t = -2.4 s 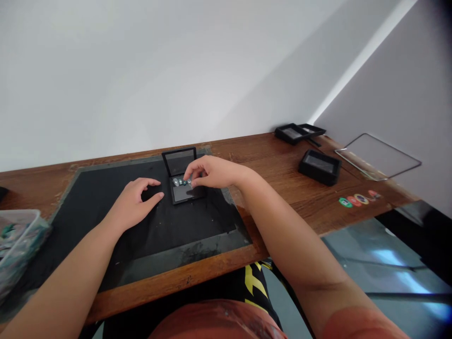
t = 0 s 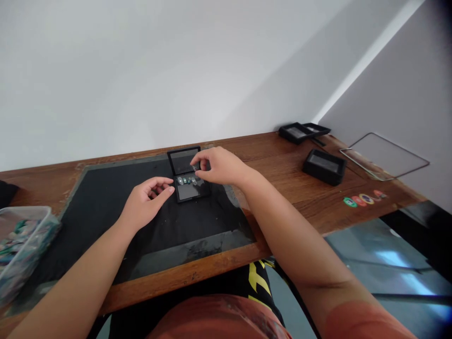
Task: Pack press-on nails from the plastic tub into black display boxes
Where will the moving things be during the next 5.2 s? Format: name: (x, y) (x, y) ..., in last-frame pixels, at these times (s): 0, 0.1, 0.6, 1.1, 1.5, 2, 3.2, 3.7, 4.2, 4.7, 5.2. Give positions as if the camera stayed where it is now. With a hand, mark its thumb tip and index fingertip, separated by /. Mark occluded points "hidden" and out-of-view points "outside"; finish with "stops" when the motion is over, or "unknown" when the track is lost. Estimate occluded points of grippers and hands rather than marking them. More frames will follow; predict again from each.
left hand: (175, 188)/(173, 184) (174, 188)/(172, 182) (181, 187)/(176, 177) (182, 185)/(178, 180) (181, 186)/(178, 181) (186, 185)/(179, 181) (187, 184)/(183, 180) (187, 183)/(183, 179) (189, 184)/(183, 178) (185, 182)/(182, 172) (183, 182)/(180, 174)
right hand: (199, 174)/(193, 168) (203, 175)/(198, 170) (201, 185)/(197, 179) (201, 185)/(195, 178) (199, 186)/(197, 178) (201, 184)/(197, 179) (203, 184)/(193, 177) (204, 187)/(196, 181) (201, 183)/(192, 178) (201, 183)/(191, 173) (203, 177)/(194, 168)

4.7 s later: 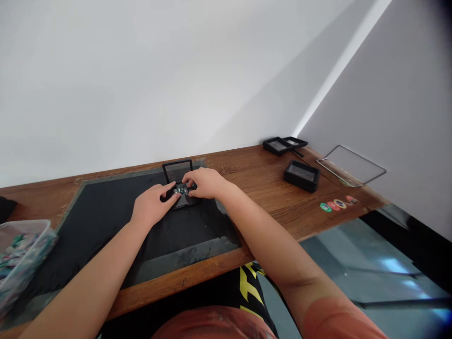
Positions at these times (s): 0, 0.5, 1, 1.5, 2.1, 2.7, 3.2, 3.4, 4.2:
right hand: (192, 194)/(184, 185) (195, 188)/(186, 180) (196, 186)/(186, 183) (191, 186)/(182, 186) (194, 189)/(187, 191) (189, 192)/(186, 185) (192, 192)/(183, 188) (196, 194)/(184, 187) (196, 193)/(183, 188)

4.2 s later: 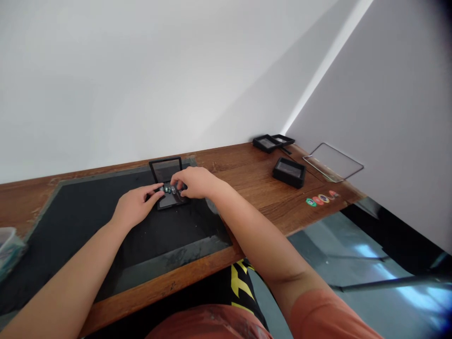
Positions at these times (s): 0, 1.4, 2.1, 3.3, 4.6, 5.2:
pinkish press-on nail: hidden hidden hidden (153, 191) (163, 189) (159, 186)
left hand: (163, 191)/(162, 186) (165, 198)/(159, 185) outside (152, 188)/(158, 186) (165, 188)/(163, 186) (159, 187)/(159, 186)
right hand: (186, 192)/(172, 186) (177, 194)/(168, 185) (163, 192)/(167, 184) (159, 190)/(157, 183) (167, 189)/(163, 188) (159, 187)/(158, 184)

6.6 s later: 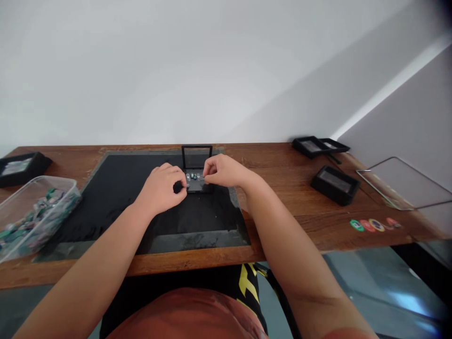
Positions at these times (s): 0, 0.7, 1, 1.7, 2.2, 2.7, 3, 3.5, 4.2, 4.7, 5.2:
pinkish press-on nail: (204, 179) (196, 182) (189, 186) stops
teal press-on nail: hidden (169, 166) (168, 165) (173, 167) (173, 162) (174, 162) (174, 162) (172, 162) (176, 164) (183, 169) (190, 175)
left hand: (184, 188)/(184, 190) (167, 167)/(164, 164) (171, 174)/(168, 165) (171, 167)/(170, 169) (170, 162)/(170, 165) (172, 162)/(171, 164) (173, 163)/(172, 166) (170, 163)/(170, 164) (173, 165)/(175, 164) (181, 170)/(182, 167) (188, 176)/(188, 173)
right hand: (209, 181)/(206, 180) (201, 184)/(195, 183) (195, 188)/(190, 189) (200, 189)/(195, 190) (197, 191)/(195, 191) (200, 188)/(196, 189) (202, 188)/(199, 188) (198, 180)/(204, 184) (199, 188)/(197, 185) (193, 182)/(197, 177) (190, 178)/(191, 178)

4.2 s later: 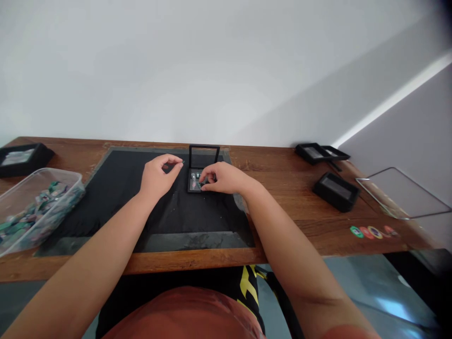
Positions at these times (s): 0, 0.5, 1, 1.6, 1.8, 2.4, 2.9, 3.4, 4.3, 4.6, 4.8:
teal press-on nail: (183, 163) (190, 168) (197, 174) (208, 177) (205, 183) (203, 186) hidden hidden (206, 182) (201, 185) (202, 186)
left hand: (181, 164)/(182, 163) (188, 169)/(189, 166) (195, 175)/(195, 172) (189, 172)/(191, 171) (187, 171)/(189, 169) (188, 175)/(190, 175) stops
right hand: (204, 188)/(202, 184) (200, 182)/(203, 177) (198, 178)/(198, 177) (213, 178)/(209, 179) (211, 182)/(208, 183) (210, 185)/(207, 185) (207, 204)/(201, 200) (203, 208)/(197, 202) (213, 183)/(206, 184) (209, 186)/(202, 188) (209, 188)/(204, 189)

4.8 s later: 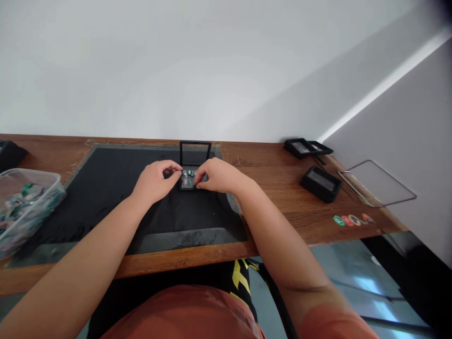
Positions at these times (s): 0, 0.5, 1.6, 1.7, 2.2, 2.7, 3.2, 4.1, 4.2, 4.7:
left hand: (180, 173)/(182, 172) (185, 184)/(184, 181) (188, 188)/(188, 185) (188, 188)/(188, 185) (188, 190)/(187, 185) (187, 185)/(187, 180) (188, 188)/(187, 183) (188, 190)/(188, 184) (188, 190)/(187, 185) (188, 186)/(186, 183)

